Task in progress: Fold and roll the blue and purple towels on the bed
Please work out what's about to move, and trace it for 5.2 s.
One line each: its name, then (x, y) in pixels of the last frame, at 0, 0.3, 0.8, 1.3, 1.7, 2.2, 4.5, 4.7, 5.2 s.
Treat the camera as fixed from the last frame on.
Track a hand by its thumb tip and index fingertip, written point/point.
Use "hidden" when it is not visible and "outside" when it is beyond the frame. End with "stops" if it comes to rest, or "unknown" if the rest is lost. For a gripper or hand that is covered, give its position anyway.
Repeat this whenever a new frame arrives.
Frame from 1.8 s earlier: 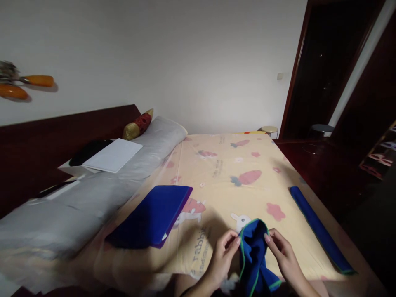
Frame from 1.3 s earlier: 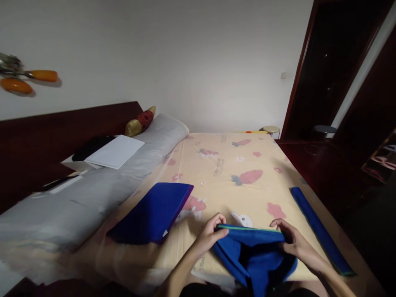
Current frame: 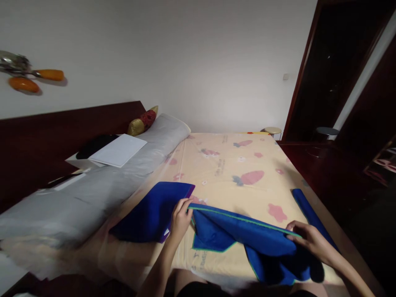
blue towel with green trim: (254, 241) (247, 244) (249, 242) (256, 239) (259, 239) (255, 248) (242, 216) (244, 217) (245, 221)
left hand: (189, 207)/(194, 201) (181, 210)/(186, 207) (181, 213)/(185, 209) (185, 211)/(184, 211) (176, 209)/(178, 210) (180, 224)/(179, 225) (186, 242)/(181, 244) (184, 244)/(180, 248) (179, 252)/(178, 250)
right hand: (289, 237)/(289, 236) (288, 245)/(289, 247) (289, 226)/(289, 230) (311, 226)/(312, 228) (332, 231)/(330, 229) (322, 236)/(322, 237) (315, 251)/(314, 253) (319, 261)/(316, 263) (322, 268)/(321, 270)

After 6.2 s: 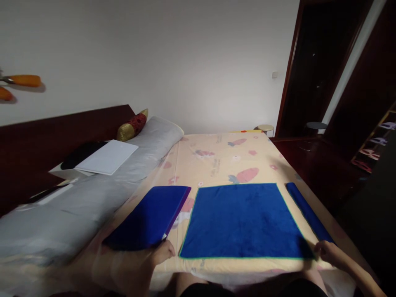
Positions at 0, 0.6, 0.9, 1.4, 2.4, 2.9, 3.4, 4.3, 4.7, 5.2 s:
right hand: (323, 252)/(317, 253) (242, 232)/(240, 221) (240, 233)/(239, 222) (239, 233)/(239, 222) (281, 235)/(286, 223) (242, 233)/(243, 222) (240, 217)/(238, 207) (238, 192)/(238, 185) (265, 193)/(267, 185) (238, 203)/(238, 194)

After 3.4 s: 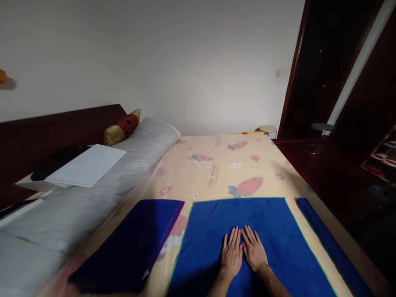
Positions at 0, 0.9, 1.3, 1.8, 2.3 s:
left hand: (239, 246)/(241, 231) (233, 209)/(233, 198) (201, 210)/(199, 201) (234, 223)/(234, 211) (203, 237)/(203, 225)
right hand: (243, 244)/(240, 230) (240, 208)/(241, 199) (272, 209)/(274, 199) (240, 223)/(240, 211) (279, 237)/(284, 223)

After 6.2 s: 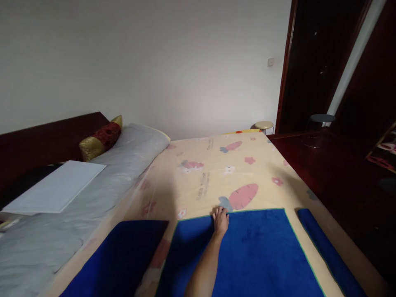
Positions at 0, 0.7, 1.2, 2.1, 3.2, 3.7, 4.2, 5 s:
blue towel with green trim: (238, 257) (232, 257) (247, 249) outside (227, 234) (236, 270) (237, 274) (237, 274)
left hand: (227, 216)/(229, 212) (222, 211)/(223, 209) (168, 209)/(167, 210) outside outside/(139, 294) outside outside outside/(228, 280)
right hand: (218, 264)/(214, 257) (220, 277)/(220, 263) unknown

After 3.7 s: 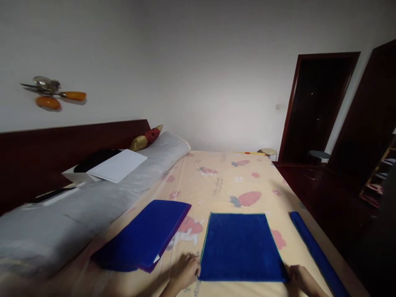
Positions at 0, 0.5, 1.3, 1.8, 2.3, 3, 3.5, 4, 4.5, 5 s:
left hand: (197, 279)/(199, 280) (208, 265)/(209, 265) (231, 264)/(235, 245) (232, 264)/(235, 245) (206, 261)/(207, 245) (205, 261)/(205, 246) (203, 262)/(205, 247) (203, 263)/(205, 246) (237, 242)/(238, 228) (221, 222)/(220, 211)
right hand: (296, 282)/(293, 283) (279, 262)/(280, 266) (238, 261)/(235, 247) (238, 262)/(235, 246) (266, 263)/(267, 247) (229, 262)/(226, 248) (238, 240)/(241, 228) (269, 248)/(271, 236) (264, 248)/(261, 237) (253, 252)/(255, 238)

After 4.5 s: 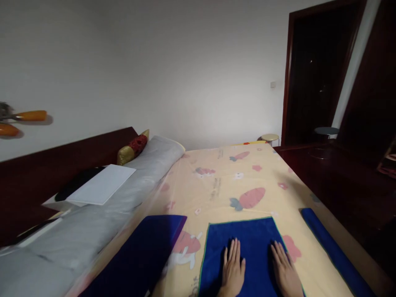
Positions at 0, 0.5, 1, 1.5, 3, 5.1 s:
blue towel with green trim: (247, 260) (247, 260) (247, 260) (247, 260) (248, 263) (248, 269)
left hand: (241, 260)/(240, 243) (221, 234)/(219, 221) (219, 235)/(218, 223) (223, 234)/(222, 221) unknown
right hand: (275, 263)/(271, 247) (262, 269)/(262, 250) (234, 240)/(233, 226) (258, 232)/(263, 221) outside/(298, 295) outside

